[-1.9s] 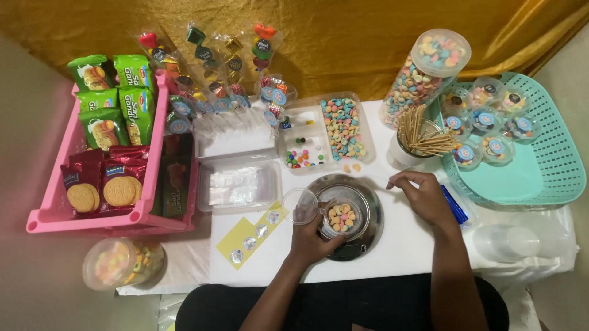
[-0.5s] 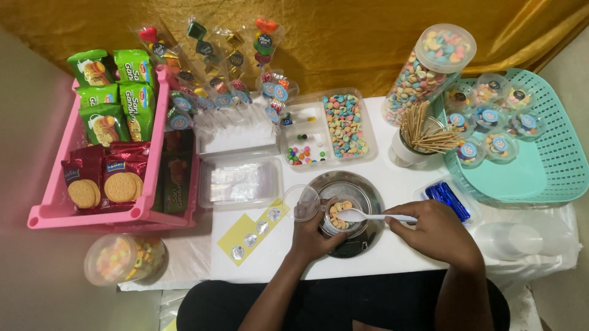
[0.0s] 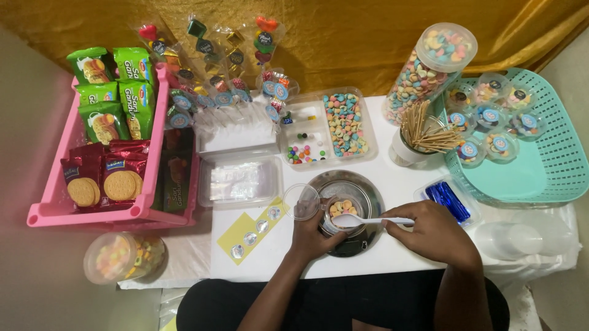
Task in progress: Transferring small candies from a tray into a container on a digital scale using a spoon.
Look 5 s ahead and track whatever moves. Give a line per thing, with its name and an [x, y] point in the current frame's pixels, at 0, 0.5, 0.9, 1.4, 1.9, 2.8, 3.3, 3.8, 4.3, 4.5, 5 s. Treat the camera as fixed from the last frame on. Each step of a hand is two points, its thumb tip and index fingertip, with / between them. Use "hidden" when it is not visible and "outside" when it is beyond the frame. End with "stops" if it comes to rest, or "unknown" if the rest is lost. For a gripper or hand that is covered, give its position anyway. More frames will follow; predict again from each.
white plastic spoon: [372, 221] [376, 214] [368, 217] [371, 215] [379, 168] [368, 149] [368, 149] [372, 151] [368, 149] stops
right hand: [384, 222]/[381, 221] [391, 219]/[388, 216] [378, 218]/[379, 218] [385, 217]/[381, 214] [392, 173]/[389, 163] [378, 153]/[378, 153] [379, 154]/[378, 153] [382, 156]/[382, 156] [375, 157]/[377, 155] stops

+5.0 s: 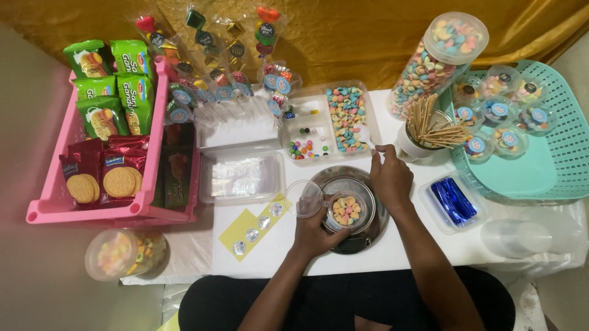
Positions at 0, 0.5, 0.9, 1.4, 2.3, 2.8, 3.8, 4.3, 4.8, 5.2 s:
white plastic spoon: [371, 145] [373, 143] [379, 143] [371, 146] [357, 126] [373, 127] [379, 143] [375, 187] [373, 203] [384, 203]
small yellow candy: hidden hidden hidden hidden hidden hidden [363, 125] [350, 189] [346, 203] hidden
right hand: [376, 154]/[379, 152] [382, 147]/[382, 147] [387, 148]/[388, 149] [376, 153]/[379, 153] [369, 142]/[365, 133] [382, 138]/[379, 130] [390, 151]/[387, 147] [397, 183]/[390, 182] [386, 204]/[381, 195] [397, 206]/[398, 199]

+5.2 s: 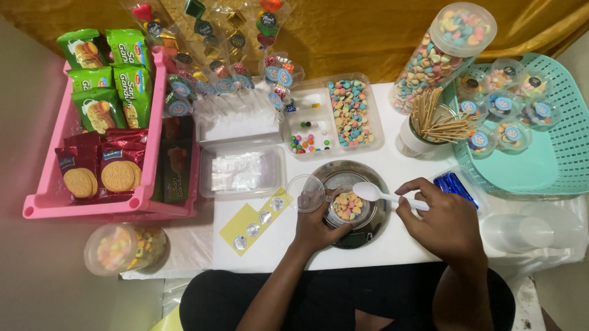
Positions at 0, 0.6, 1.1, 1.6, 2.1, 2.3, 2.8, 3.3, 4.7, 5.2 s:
white plastic spoon: [389, 197] [383, 202] [372, 207] [379, 204] [394, 162] [391, 143] [377, 130] [369, 134] [373, 138] [374, 138]
right hand: [403, 200]/[404, 192] [397, 204]/[396, 200] [384, 208]/[387, 206] [391, 208]/[393, 202] [409, 168]/[400, 160] [402, 152]/[397, 146] [390, 146]/[384, 138] [380, 150]/[373, 139] [381, 145]/[379, 142] [378, 147]/[377, 142]

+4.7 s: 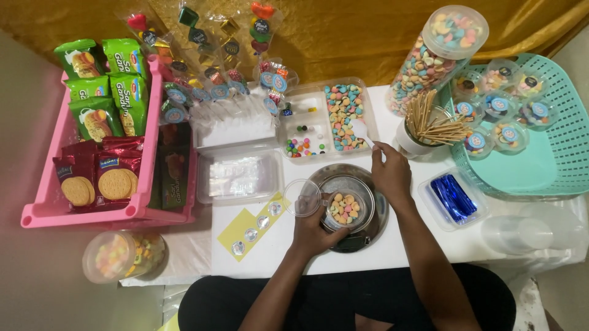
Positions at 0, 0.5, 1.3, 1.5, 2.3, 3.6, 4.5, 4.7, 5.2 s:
white plastic spoon: [368, 141] [370, 140] [370, 133] [365, 133] [371, 141] [375, 140] [379, 201] stops
small pale yellow candy: hidden hidden hidden hidden [356, 128] [355, 130] [350, 205] hidden hidden
right hand: [377, 148]/[374, 144] [374, 150]/[373, 144] [373, 147]/[372, 139] [369, 148]/[368, 139] [379, 143]/[376, 145] [388, 143]/[384, 145] [395, 193]/[412, 212] [395, 192]/[417, 215] [394, 191]/[421, 215]

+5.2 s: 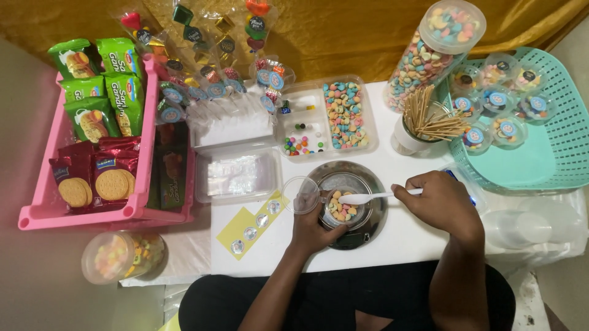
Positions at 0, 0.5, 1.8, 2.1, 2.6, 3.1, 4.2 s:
white plastic spoon: [378, 195] [372, 194] [369, 137] [373, 134] [376, 140] [381, 169] [374, 191]
small orange candy: hidden hidden hidden [351, 118] [353, 126] [348, 168] hidden
right hand: [394, 187]/[421, 210] [386, 185]/[410, 205] [377, 141]/[379, 155] [384, 135]/[384, 151] [386, 140]/[390, 159] [396, 164]/[410, 180] [387, 184]/[418, 204]

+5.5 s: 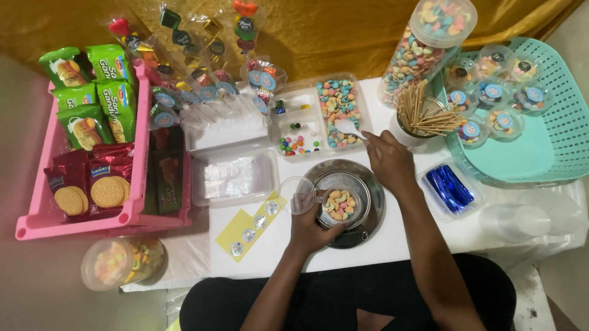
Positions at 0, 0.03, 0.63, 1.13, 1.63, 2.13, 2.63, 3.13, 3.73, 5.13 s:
white plastic spoon: [359, 133] [361, 134] [361, 135] [361, 134] [372, 133] [363, 138] [368, 140] stops
right hand: [366, 144]/[361, 135] [369, 142]/[364, 134] [369, 142]/[366, 138] [369, 141]/[366, 136] [382, 139]/[379, 137] [373, 139]/[375, 145] [376, 140]/[384, 147] [380, 137]/[383, 148] [382, 138]/[388, 147] [380, 138]/[382, 146]

